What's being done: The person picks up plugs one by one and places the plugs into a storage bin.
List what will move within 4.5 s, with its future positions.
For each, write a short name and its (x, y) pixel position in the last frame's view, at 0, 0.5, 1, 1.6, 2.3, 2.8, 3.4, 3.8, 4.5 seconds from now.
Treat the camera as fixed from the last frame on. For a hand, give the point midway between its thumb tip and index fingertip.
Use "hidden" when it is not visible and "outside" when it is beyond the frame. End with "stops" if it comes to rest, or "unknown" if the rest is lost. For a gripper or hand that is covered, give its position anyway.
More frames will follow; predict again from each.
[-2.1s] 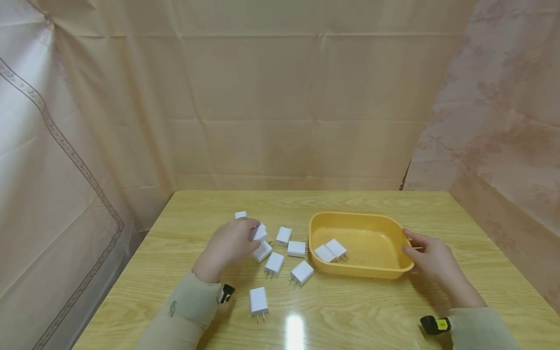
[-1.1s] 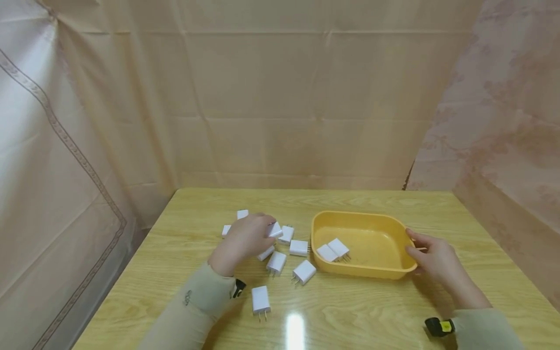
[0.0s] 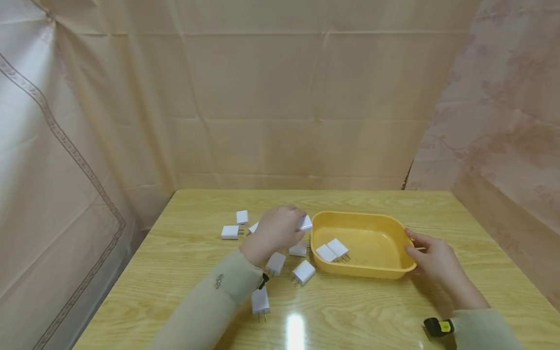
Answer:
white plug adapter: (304, 223) (316, 227) (315, 229) (331, 228) (330, 233) (327, 232) (322, 232) stops
left hand: (304, 226) (313, 230) (313, 232) (326, 232) (326, 237) (325, 237) (310, 224) (298, 223) (279, 229)

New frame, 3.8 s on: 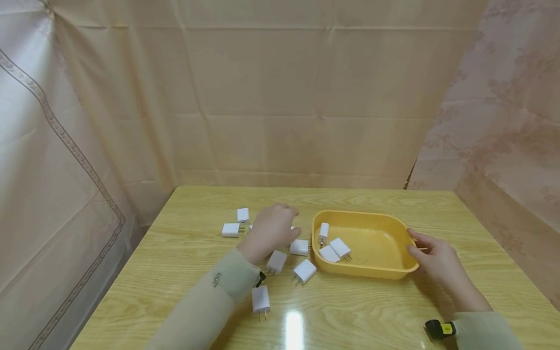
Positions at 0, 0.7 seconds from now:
left hand: (299, 222) (280, 227)

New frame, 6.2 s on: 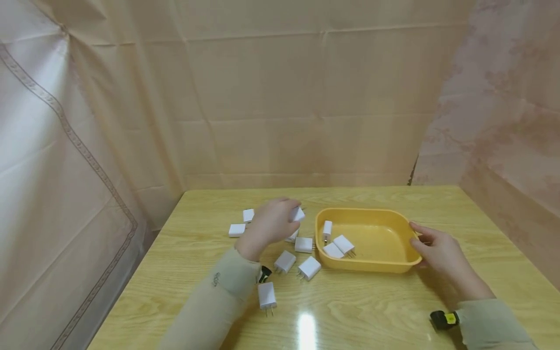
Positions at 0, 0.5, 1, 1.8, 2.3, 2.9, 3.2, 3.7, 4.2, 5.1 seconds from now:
white plug adapter: (297, 214) (313, 214) (333, 221) (347, 237) (347, 246) (341, 245) stops
left hand: (300, 213) (316, 213) (330, 224) (343, 241) (346, 234) (326, 231) (314, 230) (297, 230) (289, 231) (291, 247)

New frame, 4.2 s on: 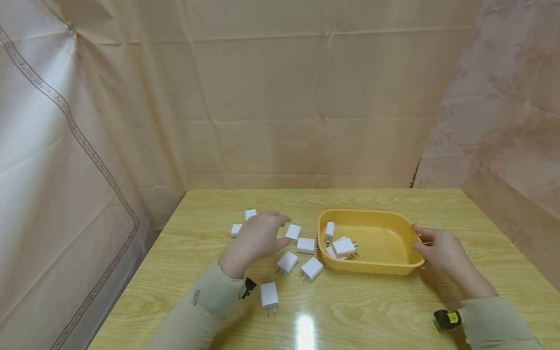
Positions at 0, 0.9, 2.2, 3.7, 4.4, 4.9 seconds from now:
white plug adapter: (287, 262) (287, 262) (291, 262) (291, 262) (293, 252) (289, 239)
left hand: (291, 231) (293, 247) (291, 258) (292, 261) (296, 251) (293, 241)

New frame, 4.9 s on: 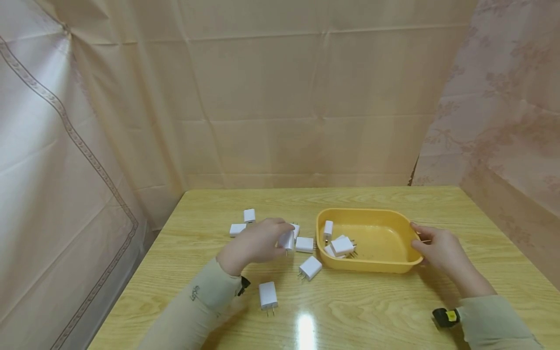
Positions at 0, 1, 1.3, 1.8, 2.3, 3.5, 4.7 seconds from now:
white plug adapter: (287, 238) (305, 233) (312, 231) (323, 228) (337, 226) (339, 231) (335, 230)
left hand: (291, 241) (309, 233) (315, 231) (327, 228) (340, 227) (341, 227) (330, 227)

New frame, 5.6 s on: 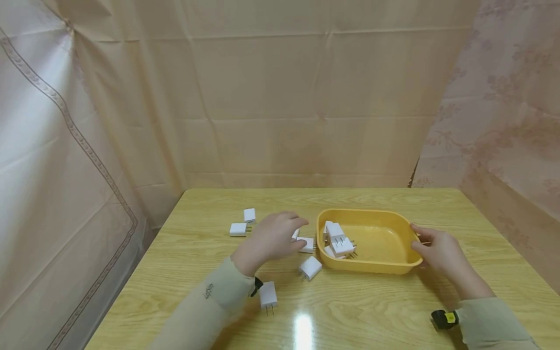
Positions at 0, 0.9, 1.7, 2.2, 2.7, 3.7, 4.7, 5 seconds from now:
left hand: (308, 233) (286, 241) (276, 247) (275, 257) (275, 266) (274, 280) (275, 291) (274, 291)

